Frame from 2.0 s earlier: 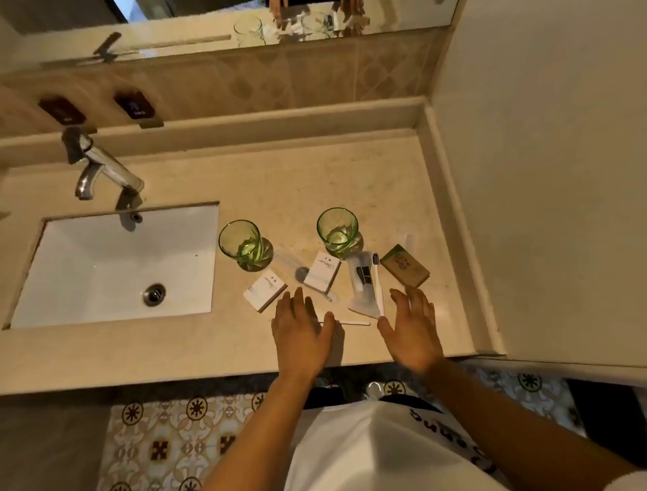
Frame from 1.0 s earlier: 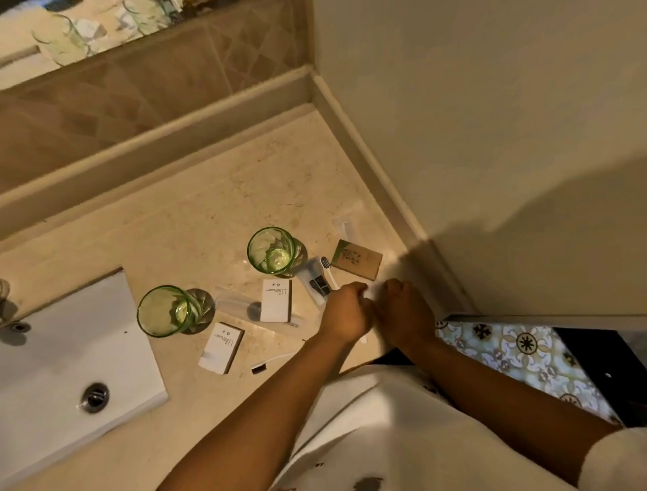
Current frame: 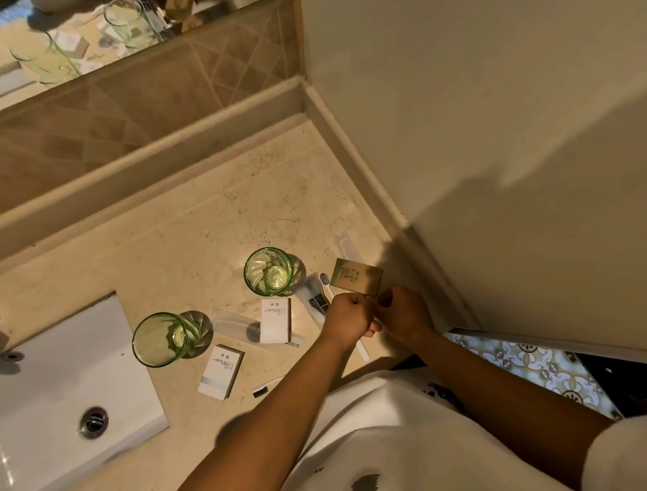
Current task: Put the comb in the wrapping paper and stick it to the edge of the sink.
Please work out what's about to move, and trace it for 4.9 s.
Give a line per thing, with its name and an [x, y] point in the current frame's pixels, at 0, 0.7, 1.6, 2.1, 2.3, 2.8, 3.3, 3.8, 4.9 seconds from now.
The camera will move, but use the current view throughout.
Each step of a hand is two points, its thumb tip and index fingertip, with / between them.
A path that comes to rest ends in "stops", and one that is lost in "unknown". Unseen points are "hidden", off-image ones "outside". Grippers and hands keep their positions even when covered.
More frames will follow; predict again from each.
comb in translucent wrapper with grey dot: [351, 255] [382, 266] [328, 197] [307, 173] [312, 169] [315, 160] [316, 161] [320, 162] [322, 155]
left hand: [368, 308]/[379, 312] [386, 310]/[396, 312] [315, 201]/[318, 197] [295, 173]/[297, 174] [299, 171]/[301, 171] [301, 163]/[302, 161] [298, 155]/[300, 146] [306, 155]/[306, 140] [307, 161]/[306, 142]
right hand: [369, 305]/[378, 309] [392, 295]/[397, 294] [341, 226]/[348, 242] [315, 194]/[313, 207] [319, 189]/[318, 202] [325, 183]/[323, 190] [323, 202]/[325, 191] [310, 201]/[318, 180] [310, 196]/[314, 172]

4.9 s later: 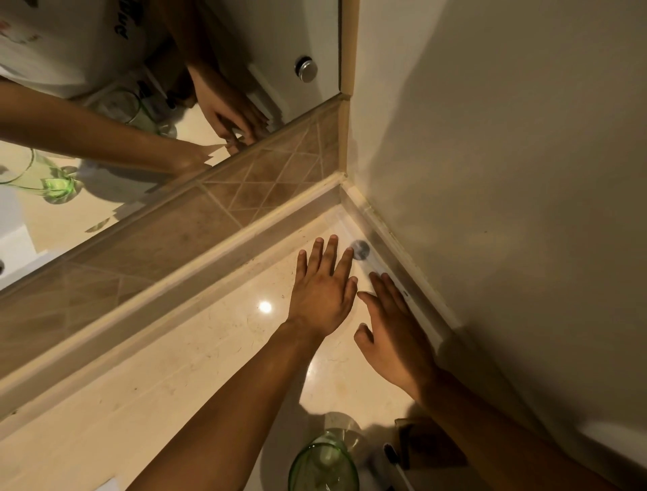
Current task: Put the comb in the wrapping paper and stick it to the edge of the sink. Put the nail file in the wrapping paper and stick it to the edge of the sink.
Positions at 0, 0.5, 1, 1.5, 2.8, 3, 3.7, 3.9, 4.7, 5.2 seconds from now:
nail file in translucent wrapper with grey dot: hidden hidden outside outside outside outside outside outside [325, 306] [332, 285]
left hand: [351, 276]/[346, 246] [349, 289]/[338, 265] [254, 444]/[256, 426] outside outside outside outside outside [312, 309]/[319, 324] [324, 280]/[323, 300]
right hand: [360, 325]/[362, 289] [367, 332]/[363, 308] [408, 452]/[398, 440] outside outside outside outside outside [346, 347]/[358, 372] [354, 315]/[362, 339]

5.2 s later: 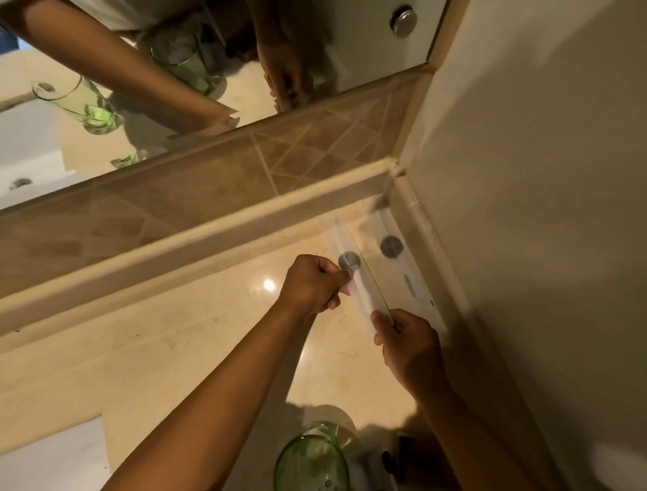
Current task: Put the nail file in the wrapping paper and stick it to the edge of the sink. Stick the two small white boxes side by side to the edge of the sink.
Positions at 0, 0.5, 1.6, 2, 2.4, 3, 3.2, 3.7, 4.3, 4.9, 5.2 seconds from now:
small white box: outside outside outside outside outside outside outside outside outside outside [278, 372]
left hand: [350, 270]/[344, 289] [355, 287]/[344, 243] [349, 283]/[333, 251] [281, 400]/[286, 396] outside outside outside outside outside outside [265, 403]/[253, 385]
right hand: [375, 312]/[377, 339] [346, 329]/[352, 295] [372, 347]/[372, 324] [402, 425]/[392, 408] [425, 489]/[423, 462] outside outside outside outside outside/[302, 474] [308, 384]/[304, 361]

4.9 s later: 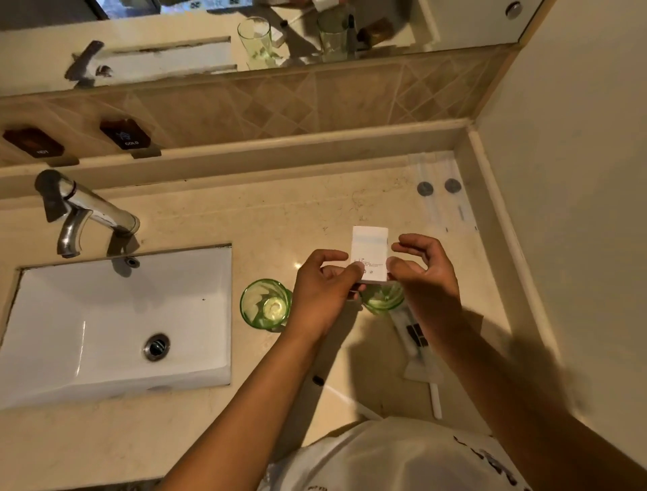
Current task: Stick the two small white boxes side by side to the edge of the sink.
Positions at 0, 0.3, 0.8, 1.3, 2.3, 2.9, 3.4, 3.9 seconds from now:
small white box: [369, 253] [379, 212] [389, 174] [390, 168] stops
small white box: [295, 356] [295, 356] [295, 356] [295, 356] [295, 356] [294, 356] [299, 348] [318, 346]
left hand: [358, 265]/[348, 258] [373, 218]/[366, 209] [380, 179]/[393, 173] [381, 168]/[390, 168] [306, 228]/[320, 226] [276, 375]/[277, 359] [292, 367]/[282, 350] [311, 358]/[311, 343]
right hand: [392, 263]/[399, 240] [399, 217]/[397, 207] [399, 184]/[401, 170] [401, 172]/[404, 164] [382, 238]/[372, 231] [315, 371]/[314, 364] [306, 369]/[306, 337] [326, 353]/[326, 328]

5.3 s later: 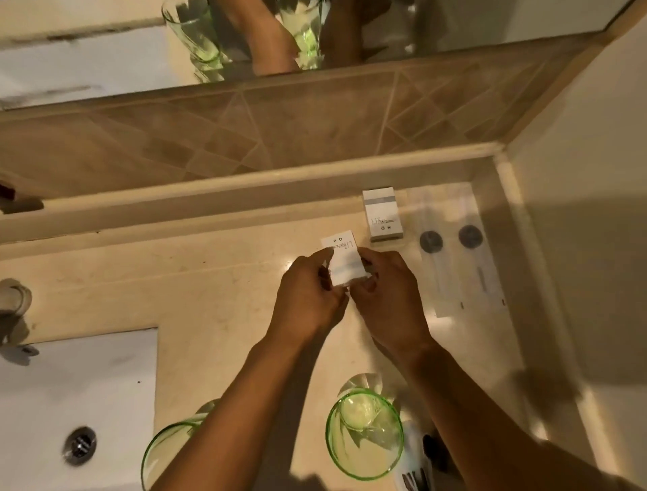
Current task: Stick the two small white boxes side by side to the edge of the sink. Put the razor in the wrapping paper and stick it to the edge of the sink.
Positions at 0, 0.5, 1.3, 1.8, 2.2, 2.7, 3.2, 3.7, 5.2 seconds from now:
small white box: [344, 258] [345, 238] [350, 214] stops
razor in white wrapper with black label: [412, 479] [412, 479] [412, 479] [412, 479] [412, 479] [412, 479] [412, 479] [413, 485] [342, 449]
left hand: [344, 285]/[344, 247] [346, 257]/[347, 222] [348, 237]/[348, 201] [345, 258]/[334, 215] [306, 359]/[318, 353] [288, 473]/[294, 444] outside/[316, 483] outside [321, 461]/[308, 416]
right hand: [353, 279]/[355, 248] [371, 252]/[376, 226] [372, 245]/[377, 220] [388, 271]/[393, 240] [423, 374]/[415, 344] [429, 467]/[425, 424] outside/[420, 452] outside [343, 474]/[338, 458]

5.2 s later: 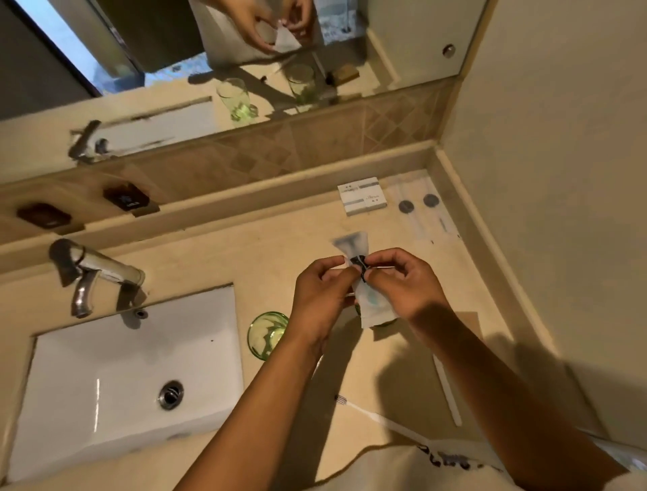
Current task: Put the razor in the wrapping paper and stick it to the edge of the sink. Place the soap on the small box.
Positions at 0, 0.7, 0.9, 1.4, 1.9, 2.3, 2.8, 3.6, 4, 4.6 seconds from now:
razor in white wrapper with black label: [363, 277] [312, 228] [320, 225] [317, 218] stops
brown and green soap box: [467, 326] hidden hidden hidden hidden hidden hidden [457, 323] [462, 320] [413, 214]
left hand: [353, 269]/[344, 261] [306, 227]/[307, 227] [309, 224]/[310, 226] [306, 209]/[299, 203] [308, 230]/[303, 211] [309, 227]/[302, 207] [327, 228]/[322, 219] [453, 346]/[443, 341] [446, 342]/[443, 329] [387, 226]/[388, 212]
right hand: [364, 272]/[361, 265] [321, 222]/[321, 228] [325, 218]/[325, 224] [323, 204]/[326, 203] [315, 219]/[311, 200] [315, 218]/[314, 199] [350, 233]/[348, 217] [468, 339]/[473, 320] [473, 335]/[478, 319] [413, 236]/[426, 216]

